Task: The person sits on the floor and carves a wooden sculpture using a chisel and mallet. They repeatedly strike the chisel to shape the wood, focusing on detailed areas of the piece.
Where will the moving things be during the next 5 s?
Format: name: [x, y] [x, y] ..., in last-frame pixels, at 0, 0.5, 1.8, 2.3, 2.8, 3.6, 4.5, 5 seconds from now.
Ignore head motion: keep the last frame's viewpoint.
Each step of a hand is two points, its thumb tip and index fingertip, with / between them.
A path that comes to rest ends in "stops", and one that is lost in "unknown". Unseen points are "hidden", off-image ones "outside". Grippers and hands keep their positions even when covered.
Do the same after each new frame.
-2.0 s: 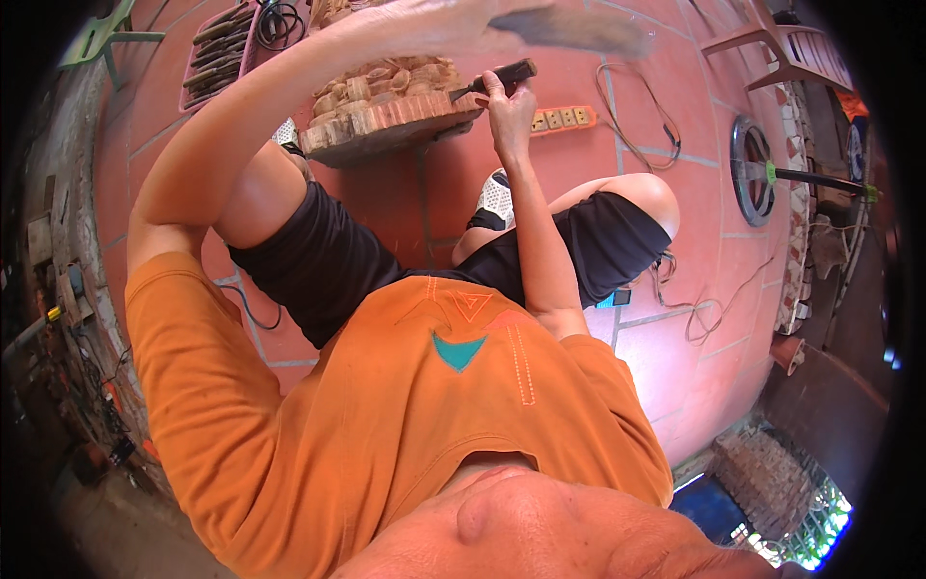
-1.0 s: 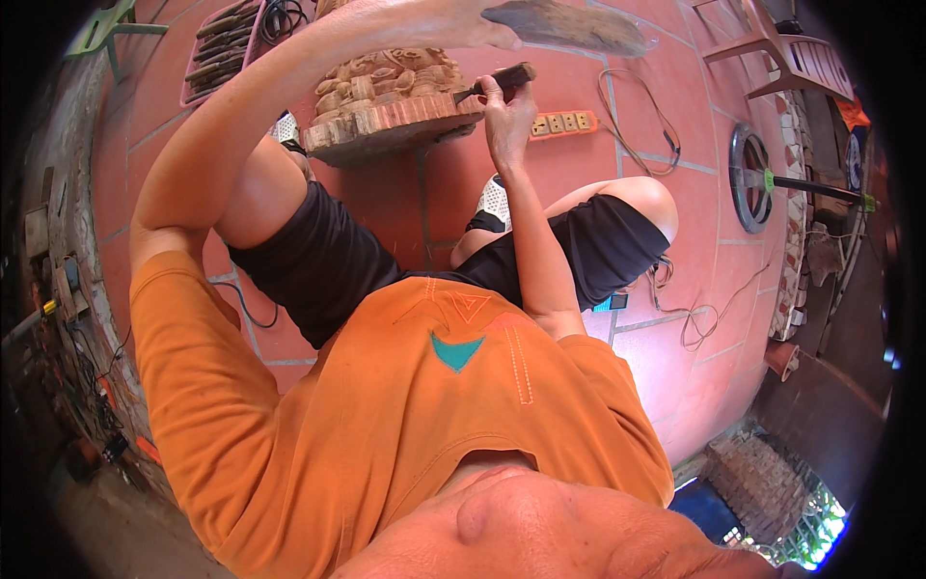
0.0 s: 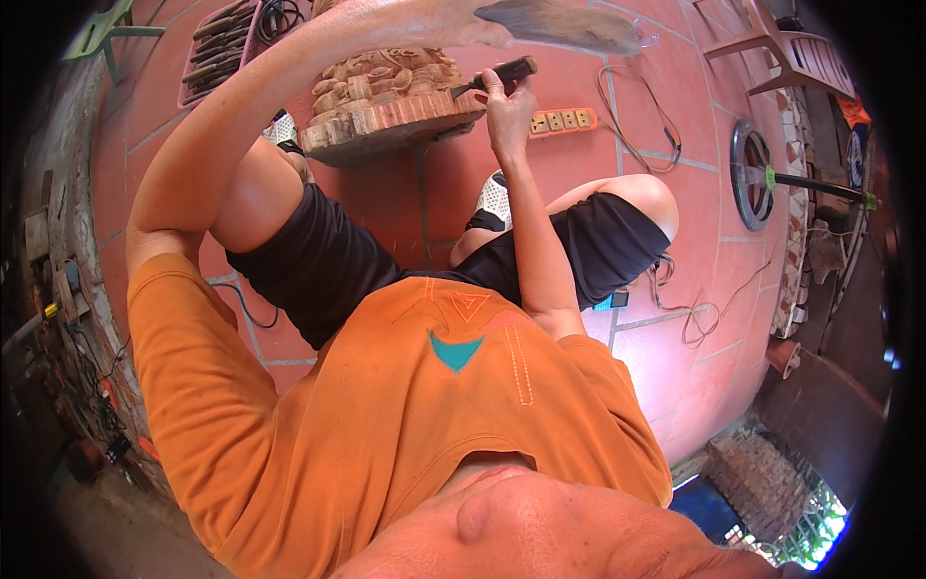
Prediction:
long wooden mallet: [495, 14] [485, 34] [361, 149] [385, 157] [376, 163] [374, 166] [370, 159] [349, 148]
dark-handled chisel: [495, 77] [492, 76] [500, 54] [446, 20] [413, 59] [401, 70] stops
left hand: [505, 39]/outside [483, 51]/[514, 6] [375, 117]/[371, 121] [408, 151]/[390, 148] [396, 156]/[382, 156] [399, 159]/[383, 159] [393, 157]/[376, 151] [368, 149]/[355, 144]
right hand: [487, 71]/[493, 70] [484, 70]/[489, 68] [492, 50]/[496, 45] [425, 43]/[445, 18] [413, 82]/[404, 42] [410, 90]/[379, 53] [409, 90]/[394, 69] [408, 89]/[395, 67]

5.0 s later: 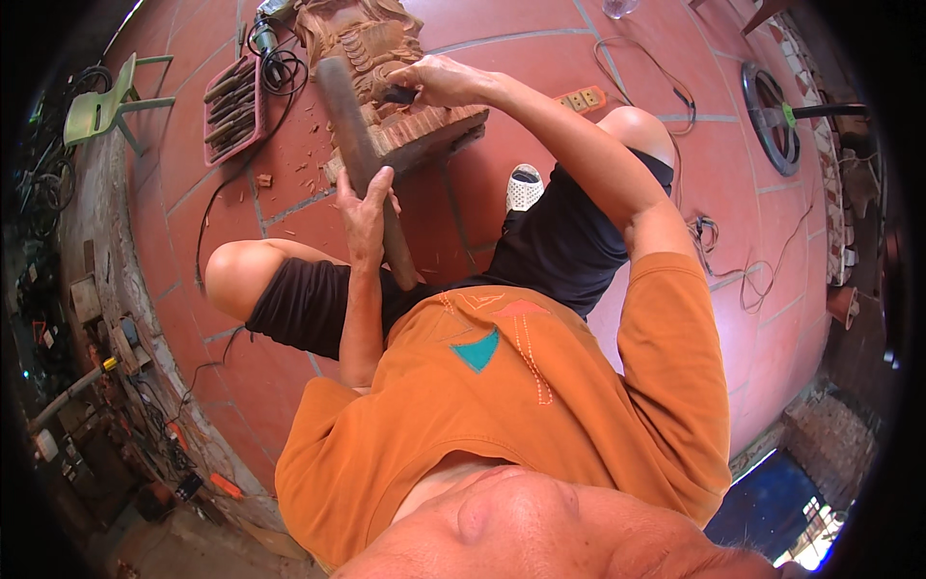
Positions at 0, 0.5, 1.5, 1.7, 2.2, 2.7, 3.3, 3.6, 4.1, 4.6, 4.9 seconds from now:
long wooden mallet: [368, 171] [368, 171] [370, 176] [366, 175] [361, 171] [368, 170] [374, 173] [375, 173] [388, 173] [382, 171] [391, 175]
dark-handled chisel: [401, 94] [402, 97] [412, 86] [412, 89] [408, 97] [409, 96] [419, 78] [421, 85] [421, 90] [415, 101] [421, 106]
left hand: [384, 169]/[372, 166] [384, 171]/[373, 167] [391, 172]/[379, 169] [389, 171]/[376, 167] [389, 171]/[378, 168] [396, 171]/[384, 168] [398, 172]/[387, 171] [398, 173]/[387, 169] [406, 175]/[394, 170] [403, 172]/[390, 166] [411, 177]/[396, 170]
right hand: [411, 107]/[393, 90] [413, 110]/[394, 94] [417, 105]/[391, 77] [417, 107]/[392, 77] [418, 112]/[390, 88] [422, 111]/[391, 87] [426, 96]/[415, 74] [425, 105]/[408, 79] [424, 108]/[405, 86] [429, 115]/[395, 88] [431, 115]/[403, 97]

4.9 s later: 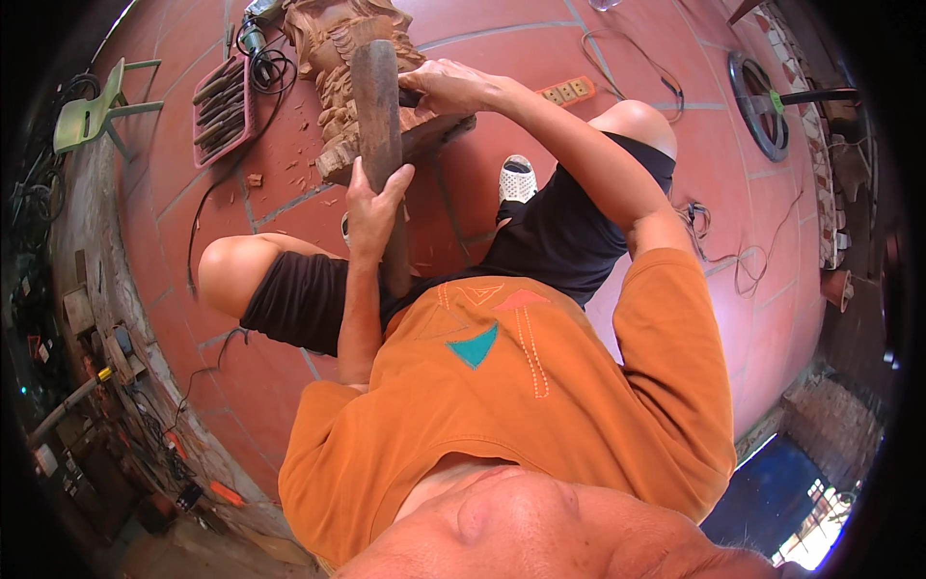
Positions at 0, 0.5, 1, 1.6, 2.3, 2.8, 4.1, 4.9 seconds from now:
long wooden mallet: [383, 165] [361, 167] [366, 166] [370, 170] [371, 164] [378, 161] stops
dark-handled chisel: [411, 97] [431, 53] [448, 78] [448, 83] [456, 95] [501, 139] [451, 76] [459, 75]
left hand: [404, 165]/[388, 160] [382, 160]/[373, 161] [389, 161]/[379, 162] [393, 165]/[383, 163] [393, 160]/[382, 160] stops
right hand: [421, 106]/[393, 88] [434, 70]/[421, 47] [451, 90]/[443, 78] [452, 98]/[450, 88] [458, 102]/[459, 93] [488, 147]/[487, 143] [446, 93]/[444, 83] [449, 89]/[449, 78]

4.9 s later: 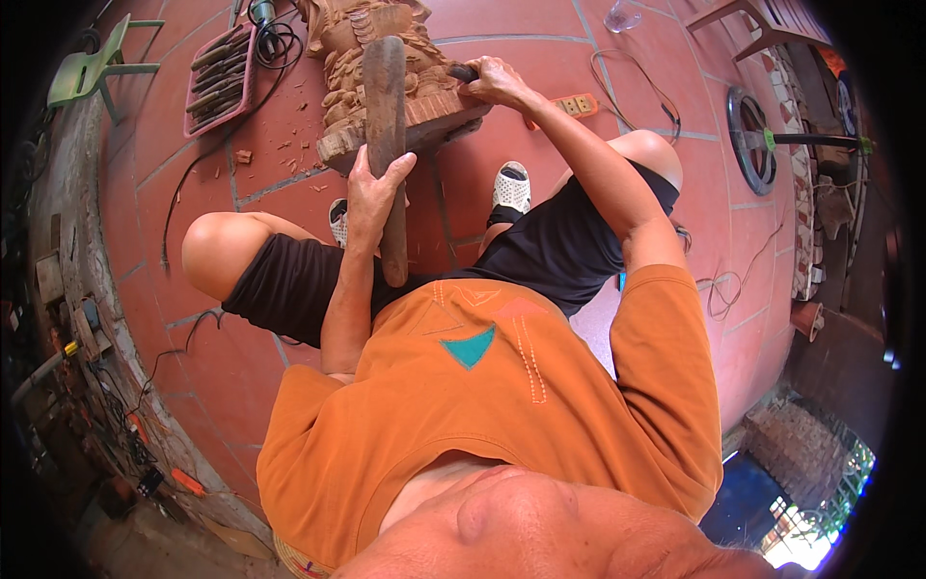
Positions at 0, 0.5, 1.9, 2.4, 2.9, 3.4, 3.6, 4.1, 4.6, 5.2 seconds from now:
long wooden mallet: [388, 156] [390, 157] [388, 156] [389, 155] [389, 153] [396, 143] [372, 131] [381, 138] [382, 140] [401, 143]
dark-handled chisel: [473, 77] [470, 79] [455, 49] [450, 54] [445, 56] [433, 64] [431, 66] [447, 49] [448, 54] [441, 66]
left hand: [411, 154]/[396, 151] [413, 155]/[399, 154] [410, 154]/[397, 153] [412, 155]/[399, 153] [411, 153]/[398, 151] [418, 145]/[399, 137] [399, 137]/[384, 129] [402, 141]/[393, 139] [404, 147]/[393, 144] [423, 150]/[408, 139]
right hand: [461, 89]/[462, 78] [465, 107]/[465, 91] [439, 59]/[434, 47] [438, 68]/[432, 56] [433, 71]/[427, 59] [430, 82]/[415, 59] [429, 85]/[411, 55] [435, 66]/[427, 46] [439, 67]/[436, 53] [437, 80]/[427, 54]

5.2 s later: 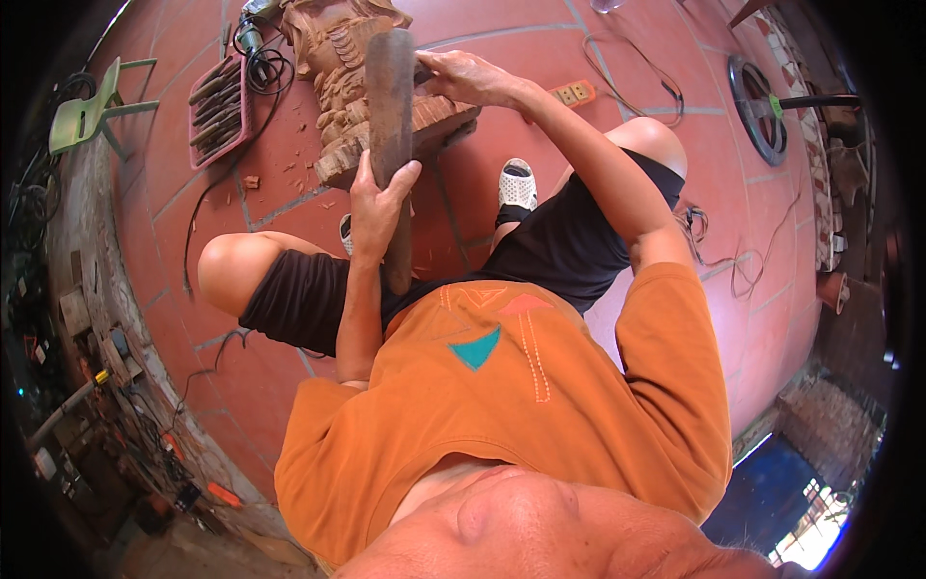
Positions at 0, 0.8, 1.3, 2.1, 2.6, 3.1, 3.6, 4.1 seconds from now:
long wooden mallet: [391, 156] [375, 156] [368, 152] [376, 158] [375, 161] [380, 159] [363, 157] [351, 155]
dark-handled chisel: [422, 74] [435, 63] [419, 75] [440, 60] [447, 58] [441, 72] [430, 81] [423, 86]
left hand: [411, 161]/[398, 152] [397, 160]/[387, 160] [397, 160]/[384, 153] [403, 162]/[390, 156] [400, 161]/[388, 161] [405, 161]/[391, 159] [396, 163]/[383, 156] [391, 165]/[369, 152]
right hand: [420, 88]/[407, 64] [432, 80]/[421, 65] [427, 95]/[414, 75] [428, 79]/[423, 62] [435, 72]/[427, 60] [434, 90]/[426, 75] [432, 97]/[417, 76] [427, 107]/[415, 82]

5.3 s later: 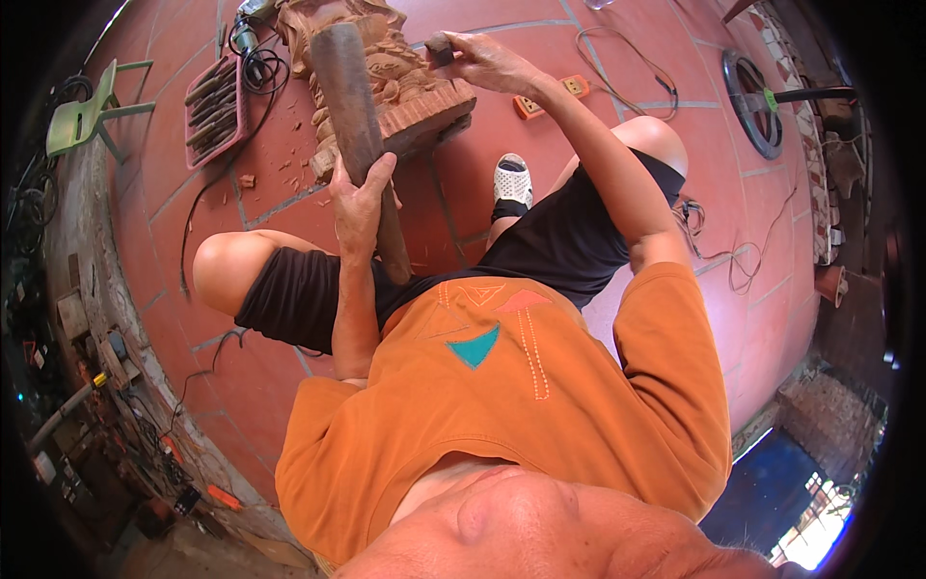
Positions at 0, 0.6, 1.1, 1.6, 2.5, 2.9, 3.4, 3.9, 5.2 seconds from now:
long wooden mallet: [362, 151] [379, 150] [353, 142] [334, 137] [369, 149] [370, 155] [375, 155] [341, 145] [372, 152]
dark-handled chisel: [440, 56] [429, 60] [417, 63] [411, 68] [433, 49] [438, 42] [429, 58] [419, 70] [435, 61]
left hand: [389, 154]/[381, 155] [406, 157]/[392, 155] [386, 144]/[377, 144] [370, 137]/[360, 132] [390, 148]/[385, 153] [390, 152]/[383, 157] [395, 153]/[387, 158] [375, 152]/[362, 146] [393, 152]/[386, 154]
right hand: [438, 71]/[427, 58] [427, 77]/[417, 61] [418, 83]/[407, 64] [415, 84]/[403, 66] [424, 65]/[413, 46] [430, 57]/[420, 43] [424, 76]/[415, 56] [422, 86]/[409, 63] [432, 79]/[424, 64]

